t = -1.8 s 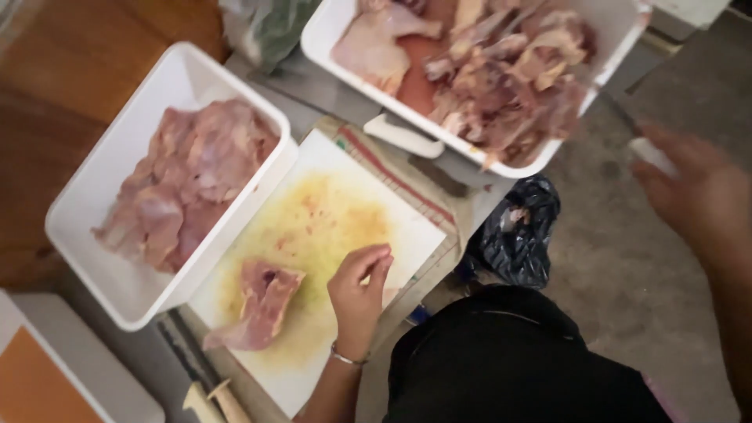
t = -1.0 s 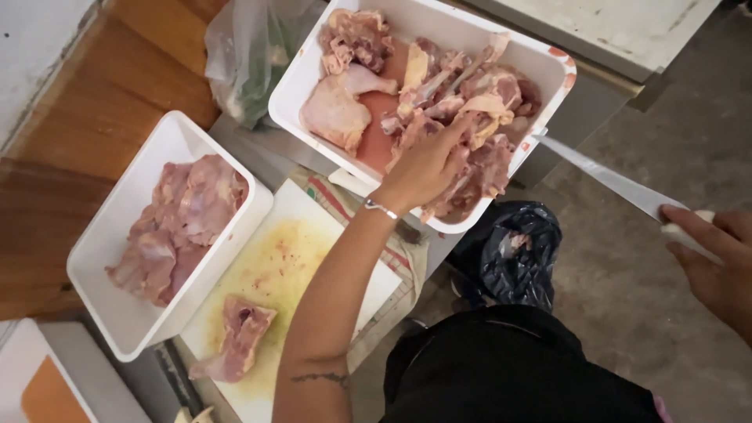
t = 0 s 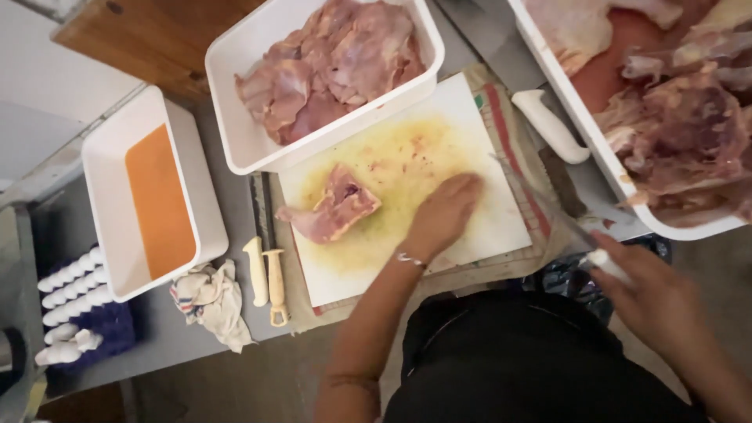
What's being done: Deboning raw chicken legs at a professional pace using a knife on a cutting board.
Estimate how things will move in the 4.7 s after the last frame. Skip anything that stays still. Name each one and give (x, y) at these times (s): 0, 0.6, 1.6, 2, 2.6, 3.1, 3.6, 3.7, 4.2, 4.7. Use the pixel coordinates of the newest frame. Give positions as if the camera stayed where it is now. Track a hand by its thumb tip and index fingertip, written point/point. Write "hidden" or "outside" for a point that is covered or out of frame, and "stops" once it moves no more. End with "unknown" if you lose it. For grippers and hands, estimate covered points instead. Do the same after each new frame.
long white-handled knife: (576, 230) (577, 232) outside (682, 241) (553, 238) (546, 238) (545, 245) (547, 242) (550, 242) (523, 245)
raw chicken leg quarter: (335, 208) (335, 208) (335, 208) (337, 205) (354, 212) (419, 202) (400, 191) (401, 189) (396, 191) (391, 186)
left hand: (467, 203)/(475, 182) (431, 281)/(450, 266) (590, 175)/(625, 149) (363, 219)/(375, 192) (304, 233)/(313, 226) (361, 200)/(355, 208) (428, 224)/(426, 206) (417, 230)/(422, 218) (405, 235)/(389, 216) (377, 216)/(382, 219)
right hand: (596, 273)/(597, 234) (592, 277)/(598, 243) outside (679, 287)/(700, 243) (573, 279)/(574, 239) (561, 281)/(565, 243) (561, 285)/(564, 249) (564, 285)/(567, 249) (567, 280)/(568, 245) (545, 281)/(538, 246)

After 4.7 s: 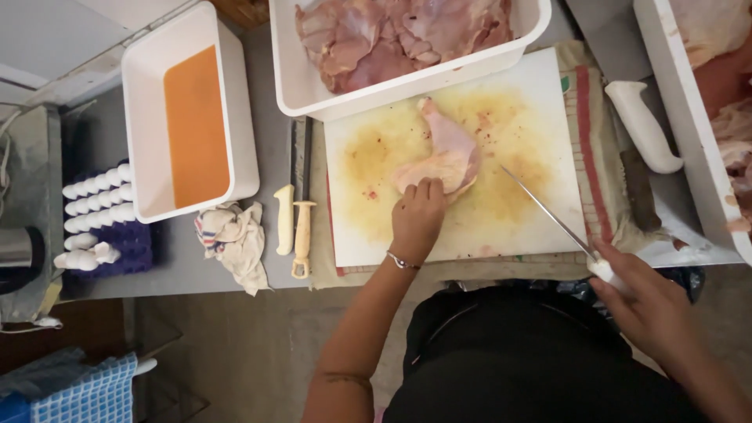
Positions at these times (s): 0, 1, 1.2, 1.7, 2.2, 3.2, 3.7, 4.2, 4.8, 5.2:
long white-handled knife: (582, 244) (551, 333) (560, 266) (561, 258) (581, 276) (543, 252) (510, 302) (579, 278) (558, 265) (518, 250)
raw chicken leg quarter: (447, 156) (466, 152) (464, 149) (473, 160) (469, 172) (473, 179) (460, 177) (480, 162) (505, 169) (490, 165)
large flap of chicken skin: hidden hidden hidden hidden (455, 187) (466, 152) (445, 160) (470, 157) (481, 178) (464, 169)
left hand: (428, 184)/(432, 189) (461, 160)/(456, 170) (464, 158)/(449, 168) (477, 171)/(483, 173) (429, 169)/(435, 165) (464, 152)/(471, 145) (445, 140)/(449, 138) (469, 192)/(461, 198) (485, 215)/(464, 221) (477, 206)/(462, 215)
right hand: (598, 286)/(599, 248) (543, 305)/(515, 280) (558, 274)/(534, 225) (557, 266)/(544, 217) (579, 283)/(573, 236) (539, 247)/(531, 209) (510, 287)/(497, 251) (582, 281)/(575, 239) (564, 281)/(547, 239) (522, 272)/(512, 232)

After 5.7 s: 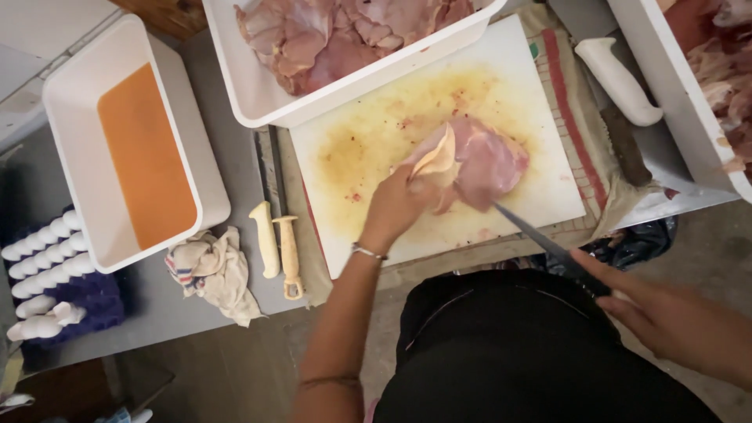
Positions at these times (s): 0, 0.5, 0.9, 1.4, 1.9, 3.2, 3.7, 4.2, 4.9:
long white-handled knife: (582, 275) (554, 250) (513, 227) (579, 289) (535, 251) (529, 243) (564, 247) (547, 259) (471, 217)
raw chicken leg quarter: (474, 160) (486, 162) (478, 156) (480, 171) (476, 168) (450, 174) (471, 181) (461, 176) (464, 169)
large flap of chicken skin: (436, 163) (463, 170) (457, 168) (442, 175) (452, 182) (425, 178) (461, 158) (425, 180) (425, 177)
left hand: (436, 188)/(431, 161) (470, 195)/(443, 210) (466, 199)/(455, 212) (429, 194)/(433, 180) (462, 205)/(441, 223) (438, 211)/(432, 212) (458, 158)/(441, 178) (426, 178)/(420, 190) (413, 190)/(416, 193)
right hand: (600, 298)/(574, 247) (559, 274)/(542, 225) (528, 268)/(508, 216) (608, 314)/(571, 259) (536, 264)/(514, 221) (508, 242)/(483, 209) (564, 249)/(546, 198) (555, 271)/(524, 228) (467, 228)/(459, 187)

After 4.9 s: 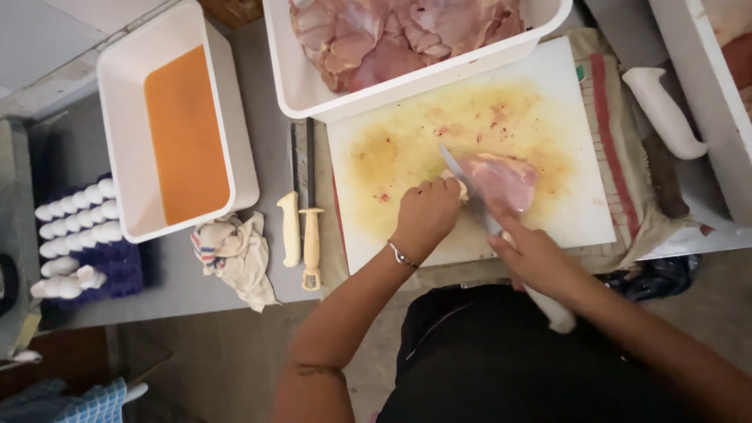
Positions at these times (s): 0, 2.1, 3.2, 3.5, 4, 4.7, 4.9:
long white-handled knife: (498, 229) (721, 294) (591, 272) (593, 275) (582, 287) (504, 241) (532, 287)
raw chicken leg quarter: (493, 182) (684, 242) (505, 172) (501, 181) (503, 173) (502, 172) (499, 180)
large flap of chicken skin: (455, 186) outside hidden hidden hidden hidden hidden
left hand: (441, 197)/(444, 200) outside (451, 200)/(440, 210) (484, 229)/(477, 236) (492, 223)/(492, 221) (490, 220)/(486, 215) (487, 219)/(481, 214)
right hand: (493, 240)/(488, 199) (697, 333)/(746, 297) (592, 302)/(601, 249) (593, 307)/(602, 252) (585, 316)/(589, 265) (505, 253)/(491, 220) (527, 290)/(510, 250)

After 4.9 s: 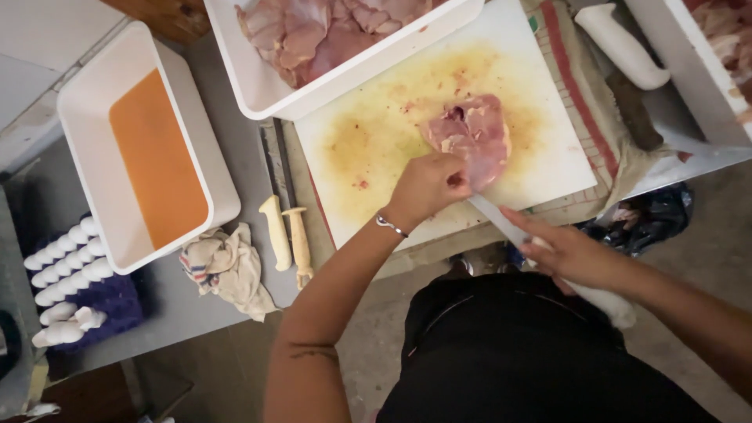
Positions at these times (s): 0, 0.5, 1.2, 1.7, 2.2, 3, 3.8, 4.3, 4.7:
long white-handled knife: (523, 241) (521, 272) (540, 265) (445, 230) (537, 277) (592, 243) (568, 247) (538, 215) (483, 204)
raw chicken leg quarter: (472, 141) (463, 151) (464, 151) (462, 150) (462, 151) (461, 125) (460, 137) (465, 138) (458, 149)
left hand: (468, 183)/(461, 179) (405, 154)/(407, 155) (414, 202)/(417, 206) (434, 202)/(436, 208) (350, 164)/(360, 161) (418, 161)/(418, 179) (433, 154)/(430, 158) (441, 164)/(441, 156) (436, 166)/(428, 159)
right hand: (519, 245)/(495, 209) (520, 278)/(496, 238) (539, 273)/(523, 229) (439, 228)/(427, 205) (541, 282)/(516, 246) (603, 253)/(588, 200) (575, 258)/(558, 208) (536, 225)/(514, 184) (476, 204)/(454, 187)

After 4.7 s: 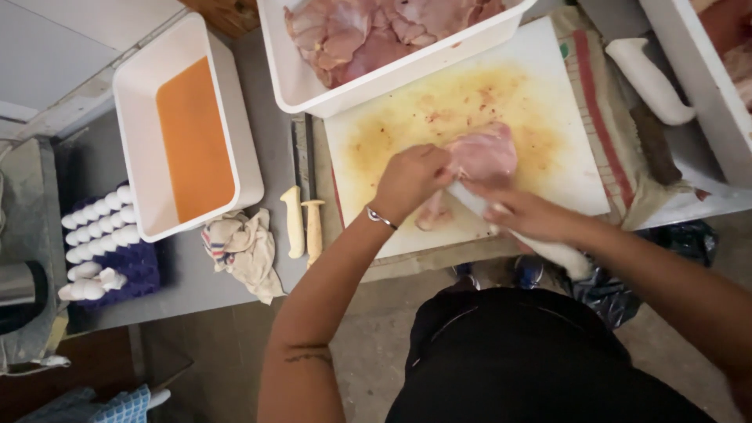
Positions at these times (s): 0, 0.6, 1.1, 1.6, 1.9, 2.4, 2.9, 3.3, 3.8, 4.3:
long white-handled knife: (493, 215) (535, 288) (526, 244) (497, 225) (437, 200) (542, 247) (481, 237) (439, 231) (421, 280) (601, 282)
raw chicken leg quarter: (476, 159) (453, 161) (456, 166) (457, 166) (449, 164) (443, 168) (447, 169) (451, 169) (454, 164) (454, 164)
small scrap of chicken skin: hidden (393, 174) (417, 186) (421, 186) (412, 182) (392, 208) (408, 202) (407, 203) (437, 153) (485, 75)
left hand: (453, 173)/(446, 166) (381, 177)/(381, 173) (413, 178)/(410, 189) (410, 186)/(410, 184) (411, 171)/(418, 172) (366, 199)/(367, 188) (398, 204)/(398, 210) (411, 192)/(406, 197) (386, 150)/(385, 156) (481, 116)/(483, 109)
right hand: (487, 213)/(467, 196) (528, 288)/(500, 258) (525, 251)/(502, 210) (486, 227)/(471, 196) (435, 211)/(422, 195) (533, 249)/(514, 216) (469, 237)/(454, 208) (432, 230)/(417, 207) (419, 273)/(404, 252) (604, 291)/(593, 243)

